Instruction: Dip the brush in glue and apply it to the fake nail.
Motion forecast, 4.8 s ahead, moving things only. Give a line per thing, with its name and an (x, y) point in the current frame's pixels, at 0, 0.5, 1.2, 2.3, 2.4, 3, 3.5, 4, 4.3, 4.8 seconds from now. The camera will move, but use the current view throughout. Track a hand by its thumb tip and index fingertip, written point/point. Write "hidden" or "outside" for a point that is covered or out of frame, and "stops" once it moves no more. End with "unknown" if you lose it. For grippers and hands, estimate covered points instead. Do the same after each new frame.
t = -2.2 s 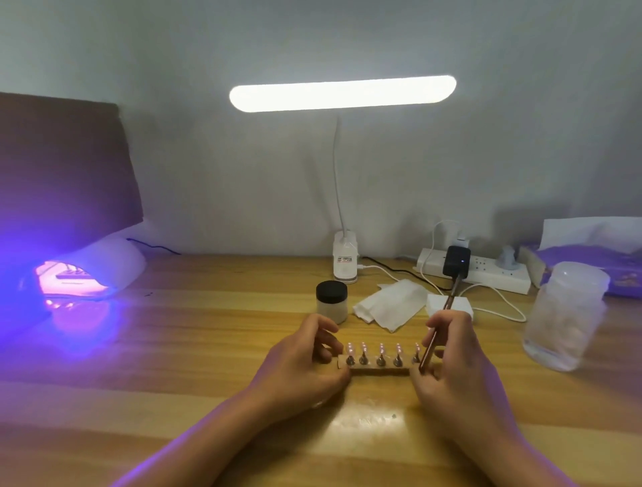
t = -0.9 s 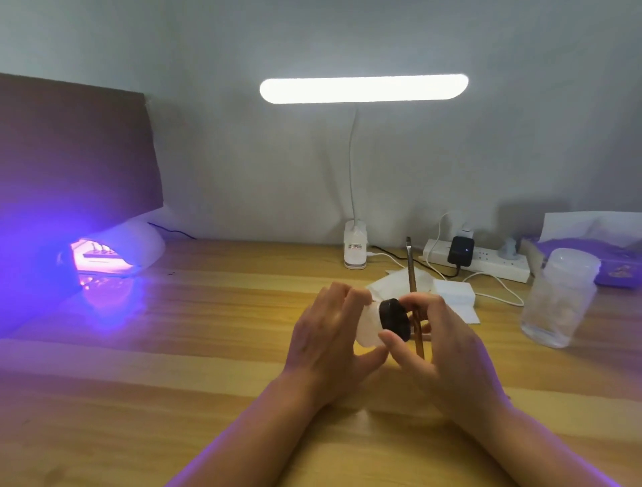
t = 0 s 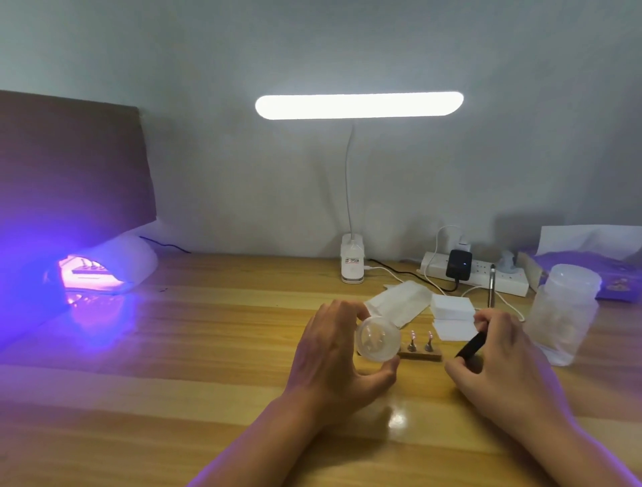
small frosted glue jar: (377, 338) (386, 354) (388, 354) (326, 317) stops
rose-gold nail brush: (492, 296) (464, 301) (434, 359) (458, 341) (450, 341) (455, 332) (469, 342) (468, 358) (468, 362) (474, 363)
pink fake nail on metal peg: (368, 337) (368, 337) (368, 337) (368, 337) (368, 337) (369, 338) (384, 361) stops
left hand: (399, 358)/(370, 318) (410, 377)/(377, 334) (408, 373)/(379, 334) (339, 321)/(302, 292) (344, 327)/(319, 293) (379, 345)/(373, 340) (390, 365)/(384, 360) stops
right hand: (448, 359)/(476, 317) (463, 319)/(451, 291) (406, 357)/(412, 347) (421, 336)/(431, 336) (421, 334)/(428, 338) (429, 327)/(407, 322) (416, 335)/(430, 350) (405, 337)/(411, 349) (402, 355)/(412, 363) (407, 355)/(417, 362)

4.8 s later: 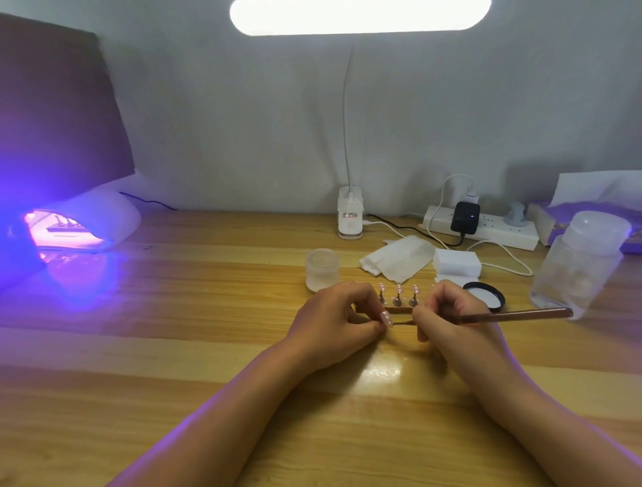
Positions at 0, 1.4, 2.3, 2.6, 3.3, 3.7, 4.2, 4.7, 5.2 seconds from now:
rose-gold nail brush: (483, 317) (474, 316) (475, 329) (478, 327) (471, 332) (481, 328) (483, 329) (479, 329) (469, 328)
right hand: (409, 310)/(420, 318) (409, 292)/(417, 305) (404, 315)/(416, 312) (402, 304)/(417, 307) (397, 307)/(412, 311) (401, 303)/(416, 308) (405, 308)/(419, 309) (402, 304)/(413, 304) (400, 298)/(411, 310)

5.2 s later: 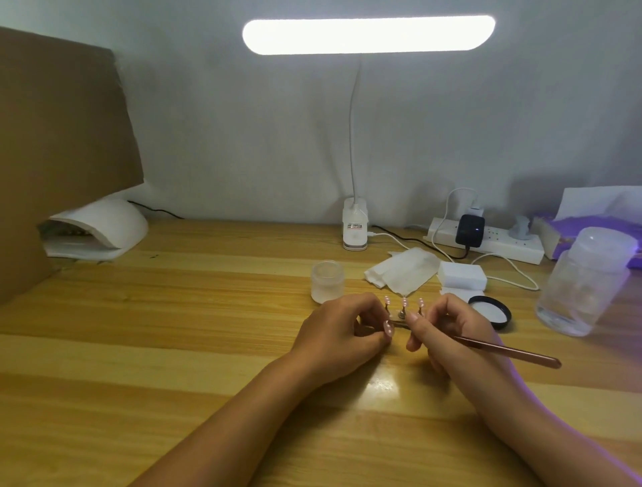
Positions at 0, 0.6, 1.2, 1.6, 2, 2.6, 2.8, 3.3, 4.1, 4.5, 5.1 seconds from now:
rose-gold nail brush: (475, 343) (472, 350) (478, 349) (488, 345) (484, 345) (462, 339) (465, 338) (464, 324) (450, 323) (446, 325) (448, 330)
wooden nail holder base: (401, 323) (401, 323) (401, 323) (401, 323) (401, 323) (401, 323) (401, 323) (411, 318) (422, 310) stops
pink fake nail on metal peg: (388, 328) (391, 329) (389, 328) (373, 306) stops
pink fake nail on metal peg: (387, 304) (387, 304) (387, 304) (387, 304) (387, 304) (387, 304) (387, 304) (387, 304) (387, 304) (387, 305) (413, 338)
left hand: (393, 332)/(390, 330) (392, 334)/(391, 329) (393, 333)/(392, 328) (379, 305)/(380, 304) (377, 307)/(369, 288) (347, 295)/(312, 256) (366, 297)/(341, 251) (382, 304)/(378, 271) (396, 306)/(390, 283) (389, 304)/(391, 294) (422, 340)/(416, 327)
right hand: (405, 312)/(417, 324) (399, 323)/(413, 327) (403, 336)/(415, 336) (410, 316)/(420, 326) (405, 314)/(414, 324) (414, 307)/(410, 299) (423, 299)/(416, 296) (416, 323)/(455, 284) (408, 330)/(448, 282) (403, 331)/(445, 283) (417, 332)/(440, 292)

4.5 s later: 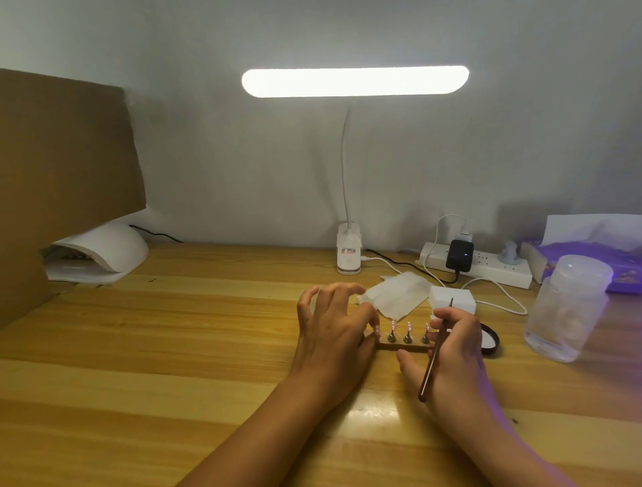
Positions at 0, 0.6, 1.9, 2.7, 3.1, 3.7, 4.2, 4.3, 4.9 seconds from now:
small frosted glue jar: (324, 310) (324, 310) (324, 308) (368, 312) (384, 322) (382, 319) (309, 304) (313, 305) (311, 310)
rose-gold nail brush: (435, 350) (437, 356) (424, 364) (474, 361) (440, 356) (466, 367) (476, 367) (482, 361) (493, 355)
pink fake nail on metal peg: (376, 330) (400, 364) (392, 355) stops
left hand: (378, 329)/(381, 319) (410, 366)/(405, 353) (343, 318)/(312, 281) (392, 327)/(358, 287) (404, 341)/(374, 295) (398, 339)/(371, 292) (322, 311)/(292, 284) (327, 315)/(297, 282) (405, 350)/(384, 349)
right hand: (394, 356)/(433, 309) (407, 358)/(427, 318) (394, 366)/(408, 324) (435, 329)/(412, 306) (391, 344)/(401, 333) (414, 339)/(419, 328) (419, 328)/(427, 338) (422, 328)/(429, 341) (433, 322)/(432, 328)

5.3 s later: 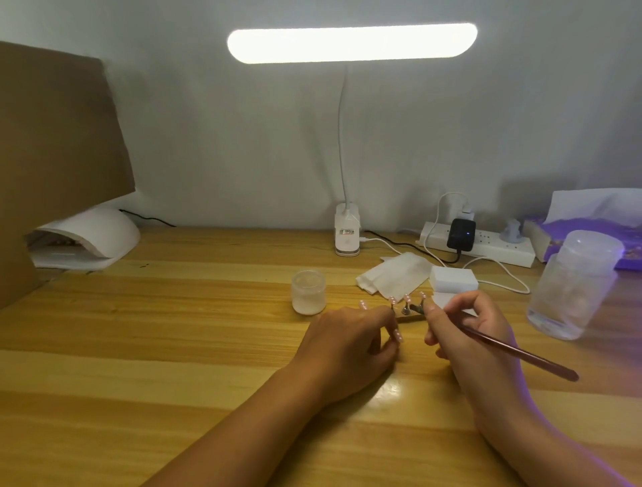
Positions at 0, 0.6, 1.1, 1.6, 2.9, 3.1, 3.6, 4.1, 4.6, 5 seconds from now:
rose-gold nail brush: (494, 341) (485, 340) (491, 332) (488, 327) (498, 337) (488, 343) stops
left hand: (400, 339)/(402, 330) (398, 341)/(396, 335) (397, 340)/(392, 336) (397, 342)/(391, 337) (399, 344)/(399, 339) stops
right hand: (422, 300)/(433, 307) (414, 319)/(423, 330) (416, 316)/(429, 327) (417, 310)/(430, 323) (417, 312)/(426, 327) (409, 317)/(420, 329) (404, 328)/(420, 334) stops

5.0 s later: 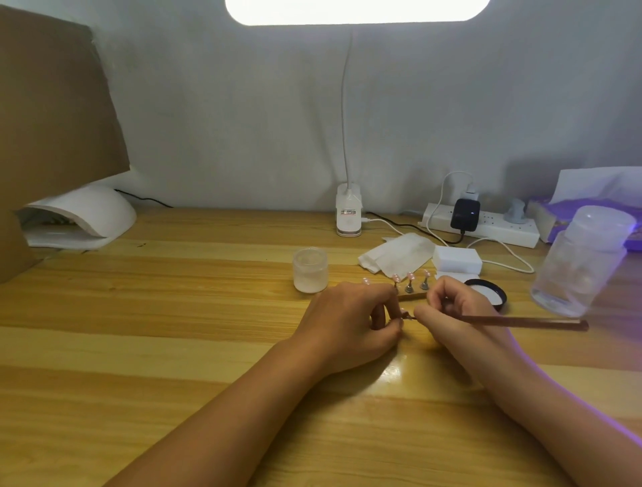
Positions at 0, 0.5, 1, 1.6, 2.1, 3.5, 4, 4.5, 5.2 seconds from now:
rose-gold nail brush: (496, 320) (496, 312) (496, 310) (502, 323) (493, 325) (506, 326) (452, 323) (458, 323) (450, 327)
pink fake nail on metal peg: (404, 314) (403, 313) (404, 314) (405, 314) (403, 310) (397, 294) (404, 294) (409, 298) hidden
left hand: (404, 320)/(402, 317) (402, 319)/(400, 319) (402, 320)/(400, 318) (400, 319)/(399, 317) (401, 316)/(399, 313) (396, 300)/(398, 297) (398, 302)/(402, 296) (395, 291)/(392, 271) (388, 305)/(383, 287)
right hand: (407, 307)/(425, 312) (414, 310)/(430, 314) (416, 306)/(434, 312) (411, 294)/(427, 305) (409, 298)/(425, 307) (428, 276)/(439, 290) (396, 310)/(404, 274) (406, 307)/(415, 280) (400, 308)/(407, 281)

